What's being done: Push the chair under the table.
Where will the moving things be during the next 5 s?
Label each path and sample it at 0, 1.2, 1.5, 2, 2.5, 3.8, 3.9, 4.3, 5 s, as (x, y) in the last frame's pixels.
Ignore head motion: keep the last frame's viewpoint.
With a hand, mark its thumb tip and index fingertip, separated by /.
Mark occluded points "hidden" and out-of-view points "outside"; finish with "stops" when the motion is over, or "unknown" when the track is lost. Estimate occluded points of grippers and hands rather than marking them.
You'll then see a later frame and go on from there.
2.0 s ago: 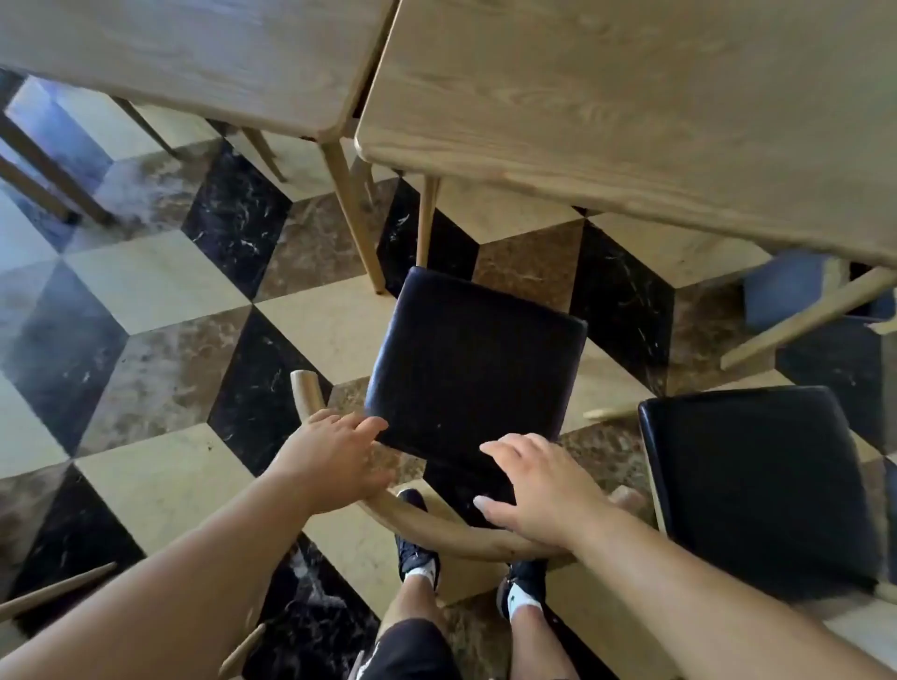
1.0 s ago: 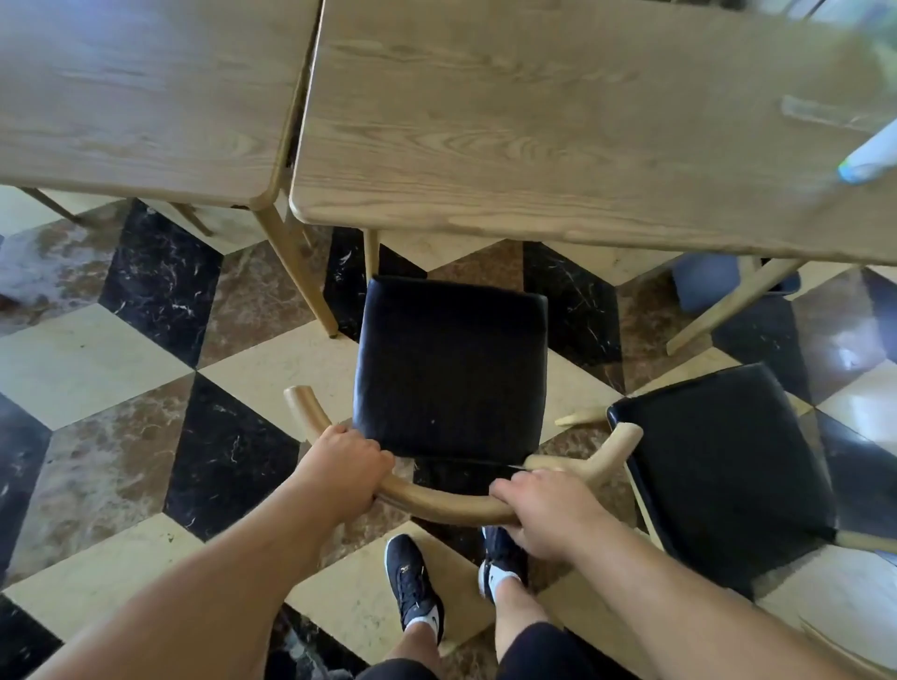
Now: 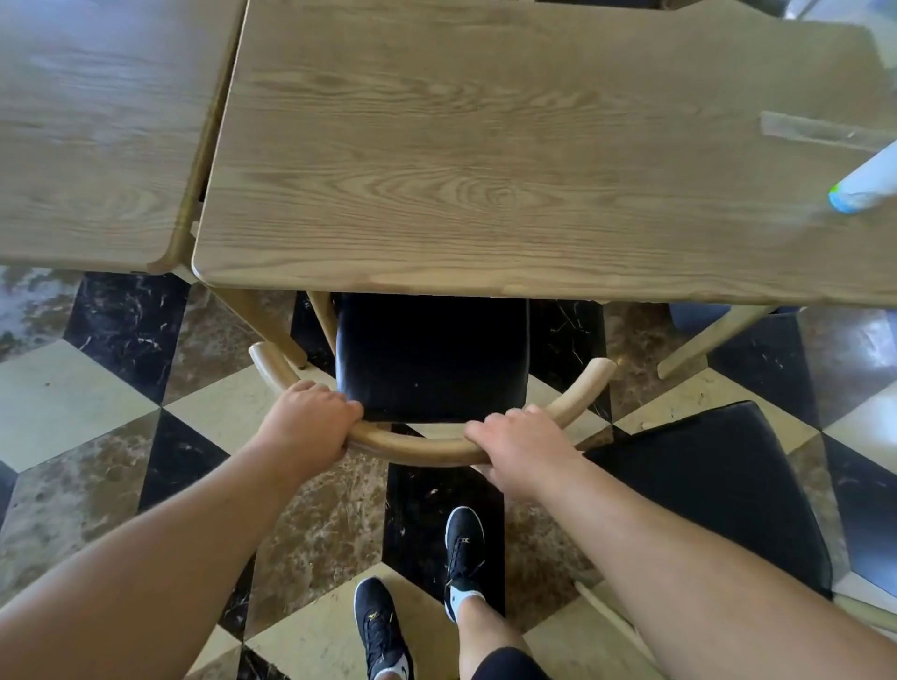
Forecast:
wooden chair with black seat: (435, 372) (403, 317) (403, 317) (403, 317) (403, 317) (392, 350) (391, 350) (396, 345) hidden
wooden chair with black seat: (736, 491) (736, 491) (736, 491) (686, 526) (672, 501) (650, 366) (648, 367) (646, 360) (667, 348)
left hand: (346, 431)/(356, 420) outside outside outside outside (512, 415)/(504, 401) (509, 416)/(502, 402) (513, 412)/(508, 398) outside
right hand: (473, 457)/(473, 441) outside outside outside outside (698, 448)/(694, 415) (697, 439)/(695, 407) (700, 430)/(702, 402) outside

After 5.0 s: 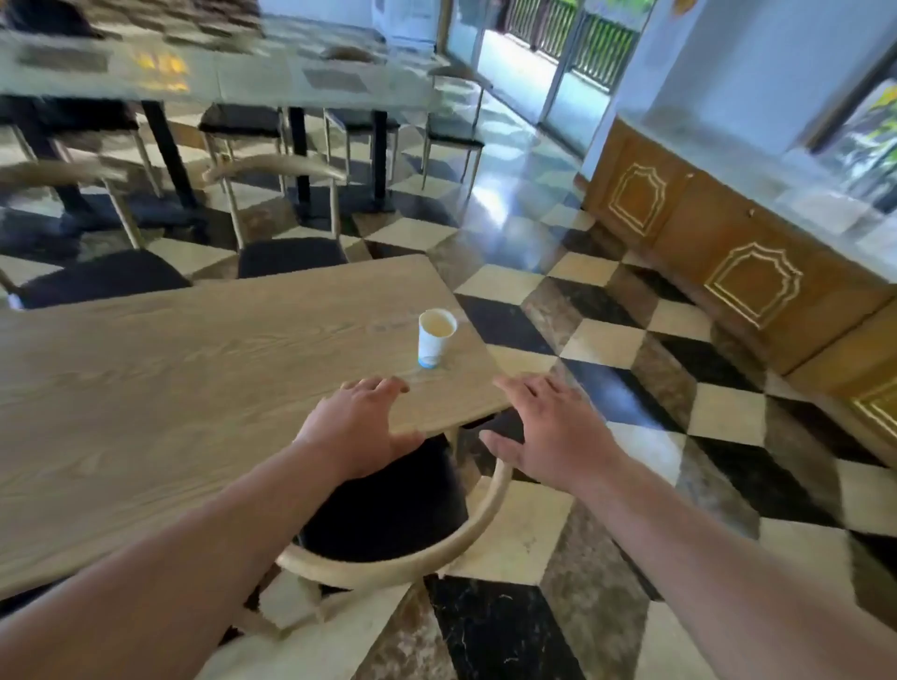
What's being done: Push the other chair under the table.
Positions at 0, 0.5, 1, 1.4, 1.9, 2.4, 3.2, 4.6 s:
left hand: (427, 432)/(407, 381) (735, 338)/(709, 281) (790, 235)/(772, 221) (763, 173)/(749, 153) (710, 133)/(695, 120) (625, 104)/(609, 97) (494, 52)/(480, 48) (273, 79)/(264, 89)
right hand: (484, 429)/(501, 376) (818, 333)/(830, 299) (847, 240)/(846, 234) (811, 173)/(819, 167) (740, 126)/(740, 125) (643, 94)/(639, 92) (515, 40)/(511, 38) (254, 46)/(233, 46)

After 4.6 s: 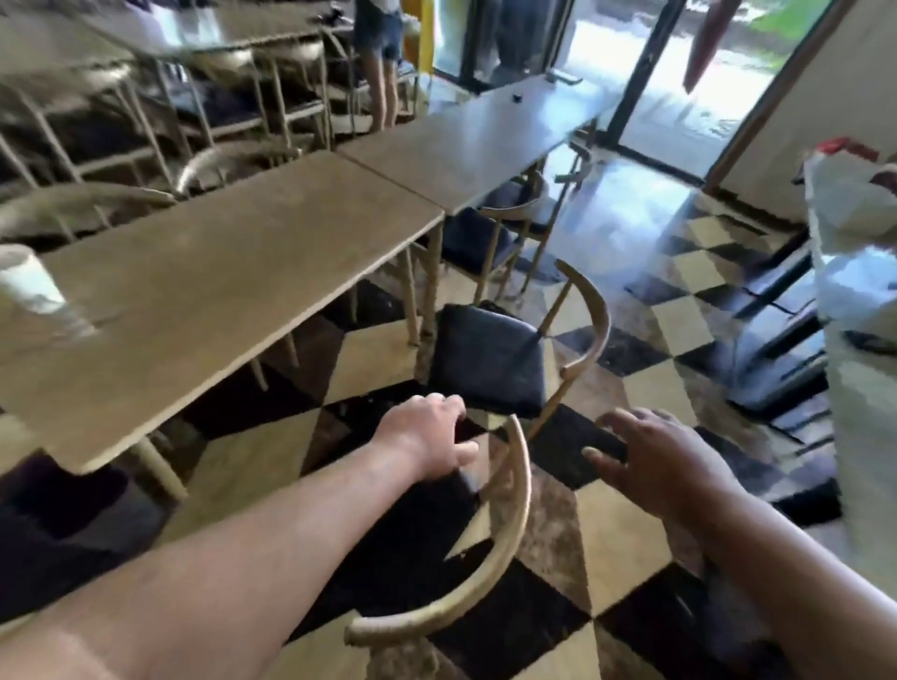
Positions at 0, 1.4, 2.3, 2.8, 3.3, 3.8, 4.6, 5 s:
wooden chair with black seat: (421, 547) (394, 490) (295, 419) (278, 415) stops
wooden chair with black seat: (502, 358) (502, 358) (502, 358) (502, 358) (502, 358) (502, 358) (499, 352) (471, 343)
left hand: (479, 442)/(463, 412) (455, 584)/(440, 572) (302, 473)/(295, 459) (270, 432)/(257, 424) (318, 403)/(295, 395) (491, 304)/(485, 308) (597, 342)/(586, 335) (546, 342)/(531, 338)
right hand: (577, 450)/(589, 416) (508, 492)/(495, 492) (370, 400)/(360, 400) (340, 364)/(326, 364) (371, 343)/(359, 331) (531, 295)/(526, 294) (604, 316)/(591, 314) (560, 318)/(549, 320)

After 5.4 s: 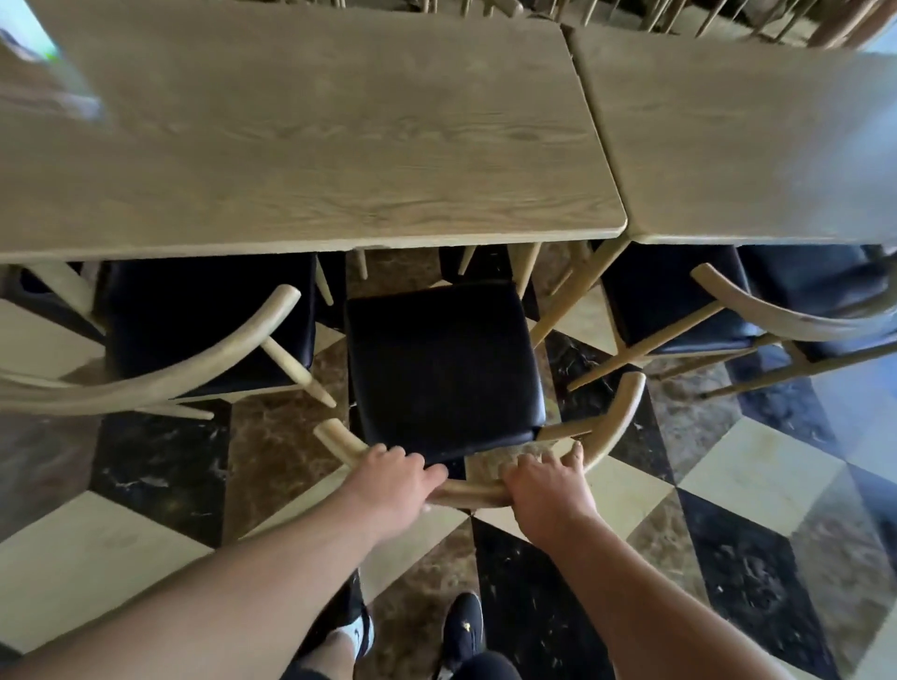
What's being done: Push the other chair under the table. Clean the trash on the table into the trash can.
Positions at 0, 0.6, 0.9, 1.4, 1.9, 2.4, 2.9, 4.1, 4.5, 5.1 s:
wooden chair with black seat: (203, 329) (203, 329) (203, 329) (199, 333) (178, 317) (115, 320) stops
wooden chair with black seat: (448, 386) (450, 322) (445, 310) (429, 303) (406, 284) (400, 294) stops
left hand: (431, 490)/(431, 466) (413, 370)/(420, 349) (396, 341)/(392, 320) (241, 352)/(222, 339) (237, 337)/(221, 314) outside unknown
right hand: (525, 492)/(511, 470) (503, 373)/(488, 365) (482, 346)/(471, 338) (384, 345)/(388, 325) (344, 324)/(359, 287) outside unknown

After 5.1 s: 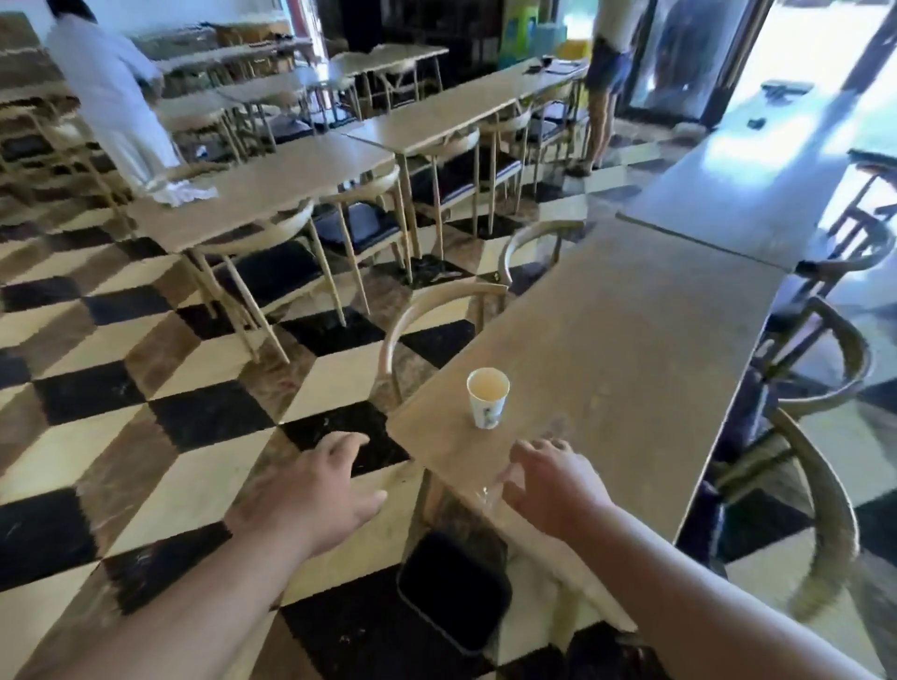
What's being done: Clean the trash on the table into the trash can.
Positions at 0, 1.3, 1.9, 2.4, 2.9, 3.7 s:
clear plastic wrapper: (505, 480) (530, 454) (440, 516) (433, 561) hidden hidden
white paper cup: (488, 397) (488, 397) (488, 397) (488, 397) (488, 397) (450, 457)
left hand: (386, 483)/(362, 430) (463, 435)/(457, 403) stops
right hand: (506, 482)/(508, 451) (522, 436)/(550, 448) (437, 510)/(432, 519) (439, 549)/(438, 548) (443, 459)/(443, 458) (424, 459)/(464, 438)

